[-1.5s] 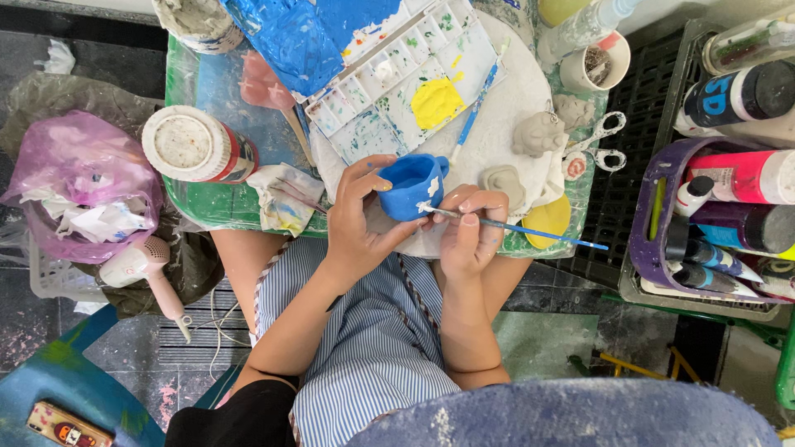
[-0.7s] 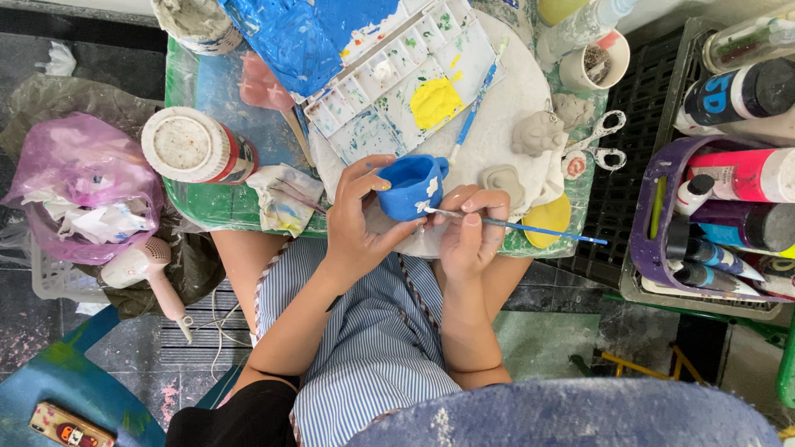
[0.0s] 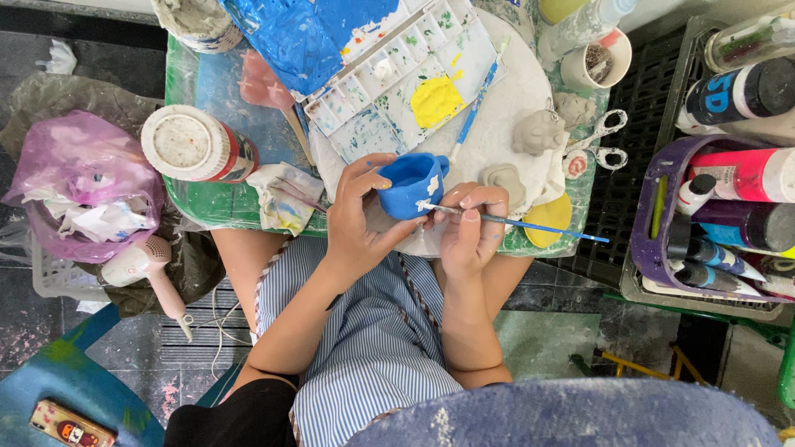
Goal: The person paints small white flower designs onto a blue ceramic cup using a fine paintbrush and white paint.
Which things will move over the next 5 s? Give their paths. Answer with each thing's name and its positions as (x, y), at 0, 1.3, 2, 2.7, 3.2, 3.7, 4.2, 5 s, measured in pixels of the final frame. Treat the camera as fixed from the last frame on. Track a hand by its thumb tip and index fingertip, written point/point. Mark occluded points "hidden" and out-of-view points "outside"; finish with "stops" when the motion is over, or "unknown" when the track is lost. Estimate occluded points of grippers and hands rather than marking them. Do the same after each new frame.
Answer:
fine paintbrush with thin blue handle: (514, 222) (514, 224) (509, 241) (502, 251) stops
right hand: (470, 209)/(470, 203) (471, 211)/(470, 205) (468, 224)/(475, 212) (450, 223)/(463, 217) stops

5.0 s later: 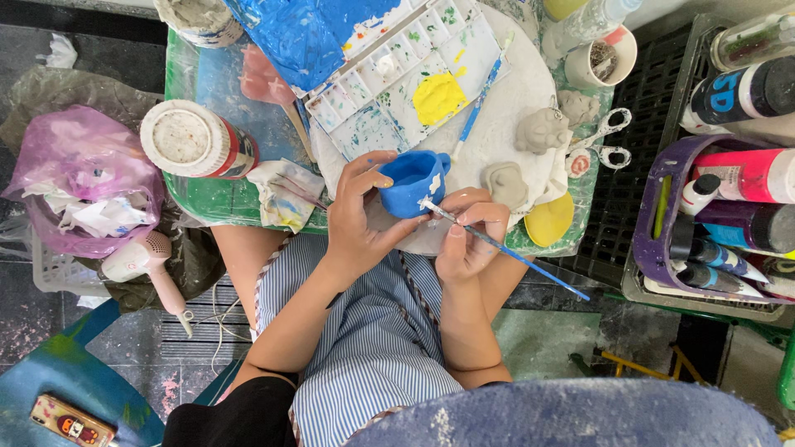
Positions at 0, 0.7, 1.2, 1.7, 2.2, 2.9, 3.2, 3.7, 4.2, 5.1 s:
fine paintbrush with thin blue handle: (506, 250) (508, 232) (510, 231) (511, 231) (511, 230) (515, 229) (518, 237) (506, 247) (472, 230) (525, 234)
left hand: (426, 217)/(387, 175) (423, 215)/(386, 176) (424, 215)/(387, 177) (425, 217)/(387, 177) (424, 217)/(386, 176) (426, 218)/(386, 176) (424, 217)/(385, 176) (417, 209)/(370, 179) (421, 223)/(380, 194) (423, 227)/(373, 169)
right hand: (453, 225)/(465, 217) (471, 221)/(473, 214) (466, 212)/(470, 210) (464, 211)/(469, 210) (465, 211)/(469, 209) (472, 210)/(474, 209) (486, 216)/(490, 211) (494, 219)/(490, 206) (448, 195)/(465, 195) (490, 222)/(476, 212)

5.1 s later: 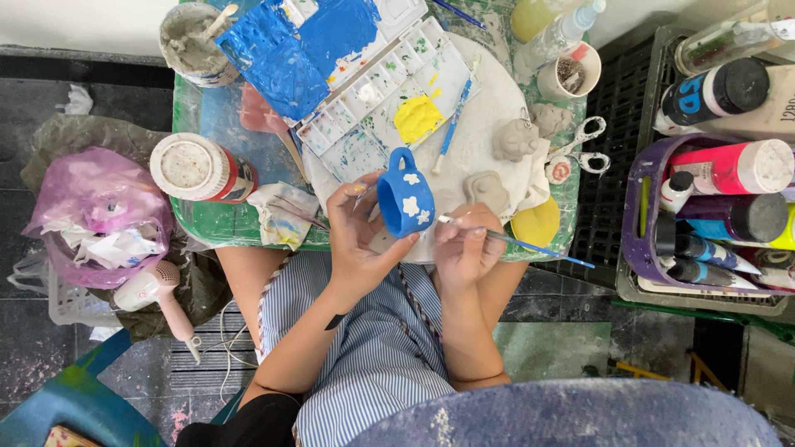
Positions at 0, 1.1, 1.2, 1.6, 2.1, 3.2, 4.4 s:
right hand: (479, 231)/(465, 222) (452, 222)/(470, 223) stops

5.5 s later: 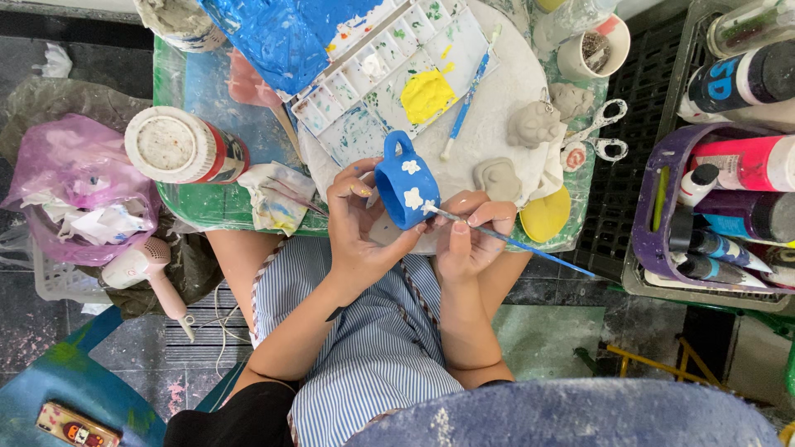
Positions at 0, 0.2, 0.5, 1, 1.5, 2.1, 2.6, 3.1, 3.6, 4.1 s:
small blue ceramic cup with white flowers: (407, 186) (407, 186) (407, 187) (408, 186) (408, 187) (407, 187) (400, 191) (401, 192) (399, 191) (390, 193)
right hand: (457, 219)/(476, 217) (461, 221)/(480, 218) (456, 223)/(474, 219) (454, 220)/(473, 217) (456, 218)/(475, 216) (475, 213)/(489, 213) (463, 227)/(474, 219) stops

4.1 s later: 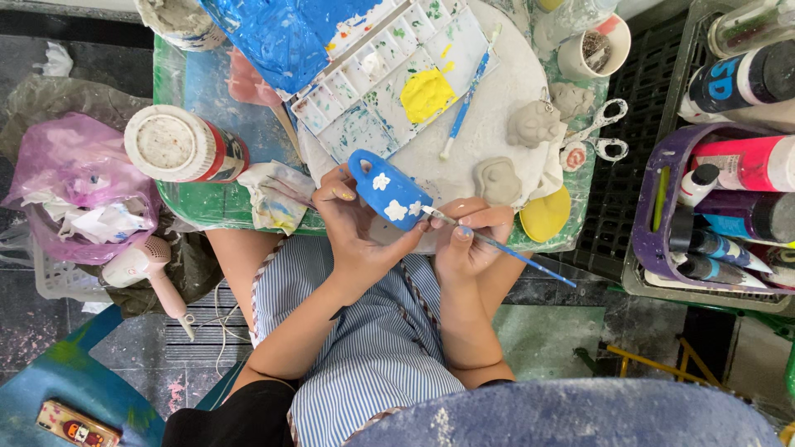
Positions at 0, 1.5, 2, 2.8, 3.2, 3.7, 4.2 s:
fine paintbrush with thin blue handle: (498, 246) (496, 253) (482, 255) stops
right hand: (458, 229)/(472, 221) (459, 233)/(469, 223) (443, 228)/(460, 223) stops

